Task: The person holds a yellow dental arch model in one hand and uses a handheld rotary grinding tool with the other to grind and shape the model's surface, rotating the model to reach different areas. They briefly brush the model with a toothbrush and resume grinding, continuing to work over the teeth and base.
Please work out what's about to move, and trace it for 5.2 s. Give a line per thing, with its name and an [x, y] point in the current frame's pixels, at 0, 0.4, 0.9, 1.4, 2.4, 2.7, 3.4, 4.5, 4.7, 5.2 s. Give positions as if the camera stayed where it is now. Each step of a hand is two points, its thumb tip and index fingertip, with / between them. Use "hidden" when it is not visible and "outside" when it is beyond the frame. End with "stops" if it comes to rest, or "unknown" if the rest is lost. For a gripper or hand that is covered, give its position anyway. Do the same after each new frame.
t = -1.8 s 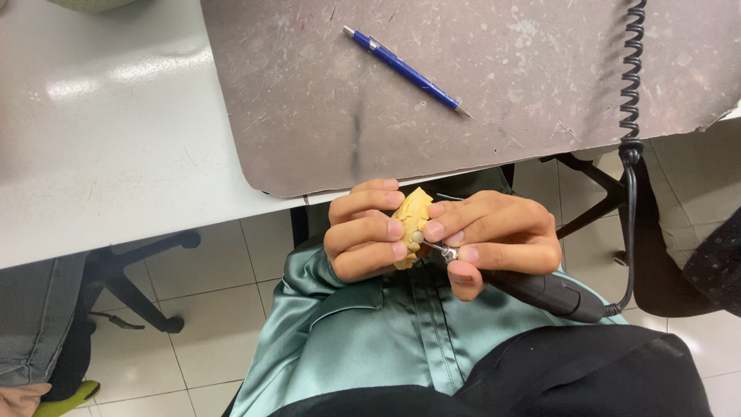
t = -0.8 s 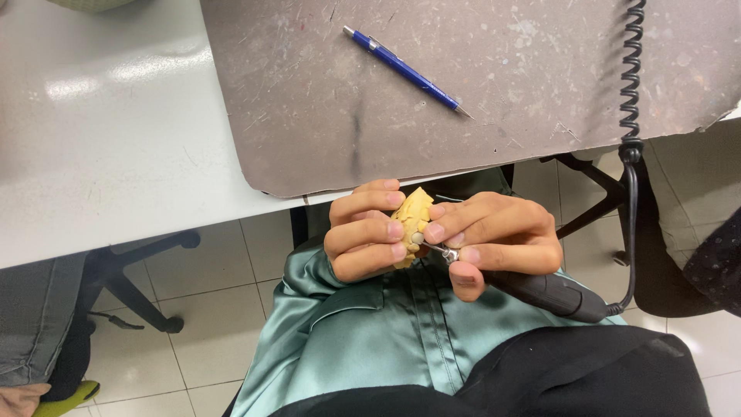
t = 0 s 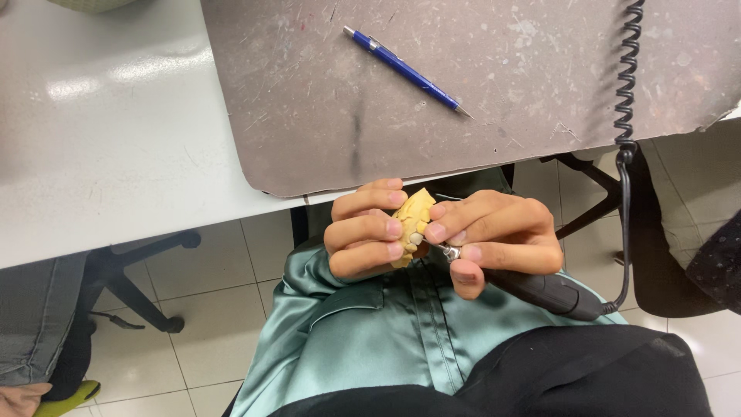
left hand: [436, 231]/[392, 237] [431, 238]/[391, 237] [432, 237]/[394, 238] [435, 234]/[395, 238] [431, 238]/[396, 238] [425, 243]/[396, 237] [421, 246]/[395, 236] [426, 240]/[397, 241] [428, 239]/[397, 240] [432, 231]/[394, 236]

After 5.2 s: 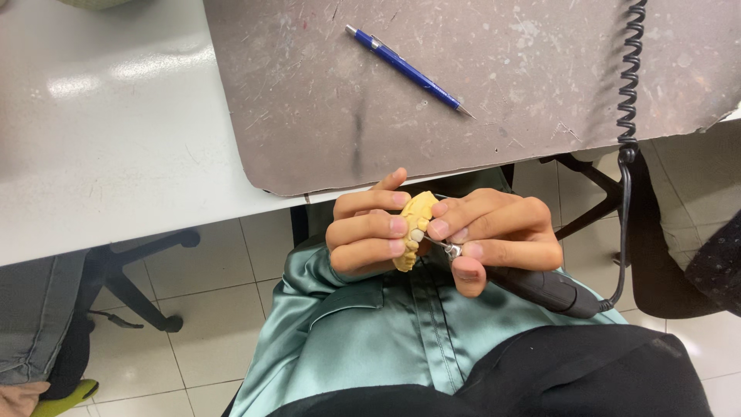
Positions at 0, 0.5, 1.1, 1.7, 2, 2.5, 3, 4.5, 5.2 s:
yellow dental arch model: [415, 226] [414, 223] [414, 218] [415, 209] [414, 209] [409, 220] stops
left hand: [434, 231]/[396, 235] [432, 238]/[397, 235] [417, 223]/[393, 215] [434, 208]/[408, 195] [429, 208]/[400, 203] [421, 235]/[393, 253] [425, 242]/[393, 260] [418, 243]/[395, 259] [427, 236]/[393, 259]
right hand: [464, 262]/[474, 241] [458, 263]/[475, 241] [480, 300]/[498, 267] [471, 303]/[468, 261] [478, 308]/[475, 269] [481, 282]/[490, 248] [451, 281]/[475, 254] [446, 277]/[469, 250] [452, 281]/[471, 251]

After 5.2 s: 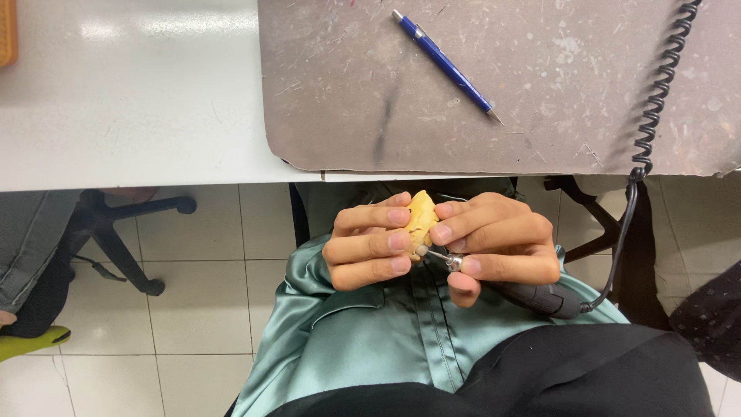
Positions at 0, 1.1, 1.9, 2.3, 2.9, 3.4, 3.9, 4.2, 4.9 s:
yellow dental arch model: [420, 222] [421, 218] [421, 217] [421, 218] [434, 202] [432, 194] [424, 138] [446, 128] [438, 136]
black corded rotary grinding tool: [518, 290] [517, 284] [515, 285] [519, 285] [534, 295] [541, 288] [630, 233] [697, 116] [598, 41]
left hand: [435, 237]/[400, 253] [435, 236]/[403, 248] [434, 236]/[407, 251] [434, 234]/[402, 243] [444, 225]/[412, 216] [440, 218]/[407, 208] [427, 141]/[433, 127] [447, 121]/[466, 106] [444, 131]/[443, 119]
right hand: [455, 282]/[478, 257] [453, 283]/[476, 257] [451, 281]/[474, 255] [460, 283]/[480, 256] [482, 307]/[493, 271] [484, 291]/[503, 259] [544, 219]/[534, 198] [564, 109]/[584, 96] [531, 79]/outside

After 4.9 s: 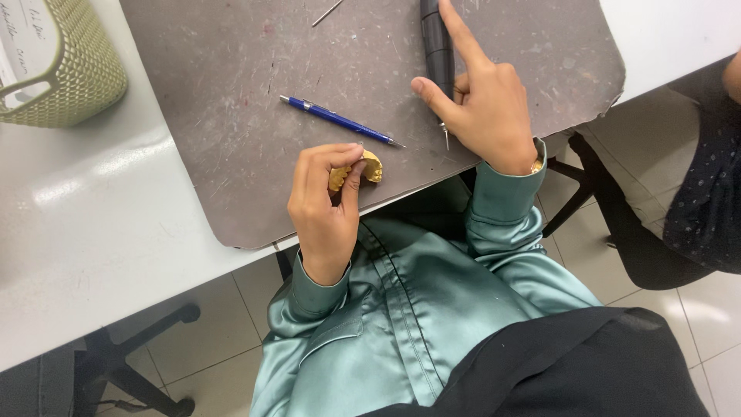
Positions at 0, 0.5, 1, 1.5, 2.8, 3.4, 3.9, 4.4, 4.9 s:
yellow dental arch model: [357, 168] [354, 162] [352, 153] [345, 148] [349, 147] [349, 150] [331, 148] stops
purple toothbrush: hidden hidden hidden hidden hidden hidden [487, 33] [429, 134] [439, 119]
left hand: [361, 162]/[353, 153] [355, 154]/[344, 150] [353, 150]/[344, 130] [354, 154]/[336, 126] [361, 156]/[335, 128] [361, 158]/[340, 128] [333, 152]/[328, 132] [333, 150]/[331, 129] [332, 147]/[329, 125]
right hand: [421, 90]/[450, 2] [609, 27]/outside [632, 36]/outside [468, 51]/[496, 9] [574, 24]/outside outside [474, 52]/[480, 21] [396, 143]/[374, 129] [411, 123]/[379, 113]

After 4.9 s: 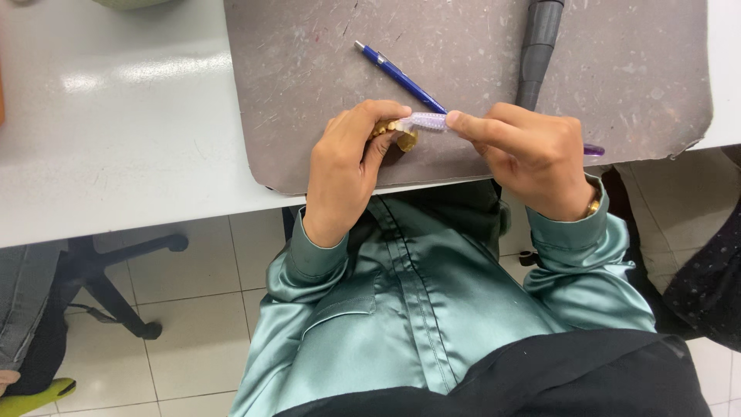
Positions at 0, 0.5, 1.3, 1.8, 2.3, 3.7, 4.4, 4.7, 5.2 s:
purple toothbrush: [505, 134] [492, 139] [502, 137] [520, 141] [501, 122] [476, 127] [649, 54] [629, 71] [629, 71]
left hand: [392, 132]/[399, 109] [391, 129]/[400, 109] [393, 124]/[398, 106] [397, 119]/[393, 94] [397, 121]/[393, 96] [407, 122]/[375, 119] [406, 125]/[376, 123] [410, 126]/[375, 125] [415, 131]/[380, 120]
right hand: [473, 129]/[449, 112] [462, 134]/[428, 121] [472, 127]/[441, 113] [473, 128]/[465, 114] [458, 121]/[435, 111] [443, 113]/[422, 98] [650, 48]/[646, 28] [599, 58]/[625, 28] [527, 74]/[532, 58]

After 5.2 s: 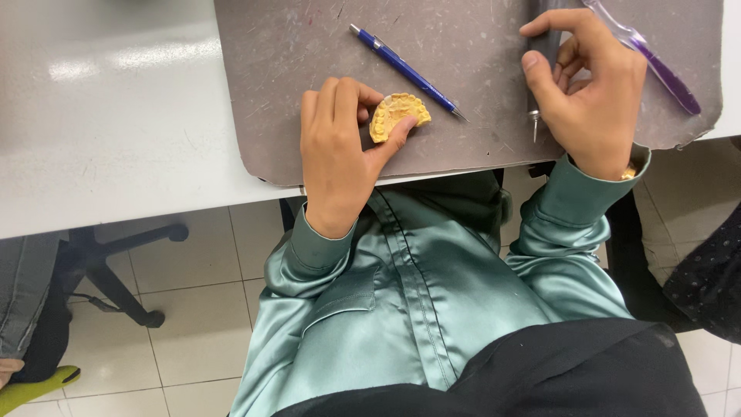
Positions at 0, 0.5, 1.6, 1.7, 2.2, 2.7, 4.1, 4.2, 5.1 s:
yellow dental arch model: [398, 115] [399, 120] [375, 129] [375, 129] [413, 131] [418, 139] [412, 144] stops
black corded rotary grinding tool: [545, 38] [556, 50] [567, 115] [555, 117] [530, 140] [540, 134] [533, 148] [533, 146] [529, 151]
left hand: [412, 118]/[375, 107] [408, 124]/[391, 97] [380, 130]/[366, 117] [379, 132]/[366, 120] [420, 132]/[411, 105] [437, 154]/[434, 111] [426, 139]/[437, 115] stops
right hand: [530, 57]/[536, 40] [575, 98]/[546, 27] [544, 132]/[495, 124] [517, 126]/[490, 112] [436, 147]/[463, 122] [450, 148]/[474, 126] [438, 171]/[458, 138] stops

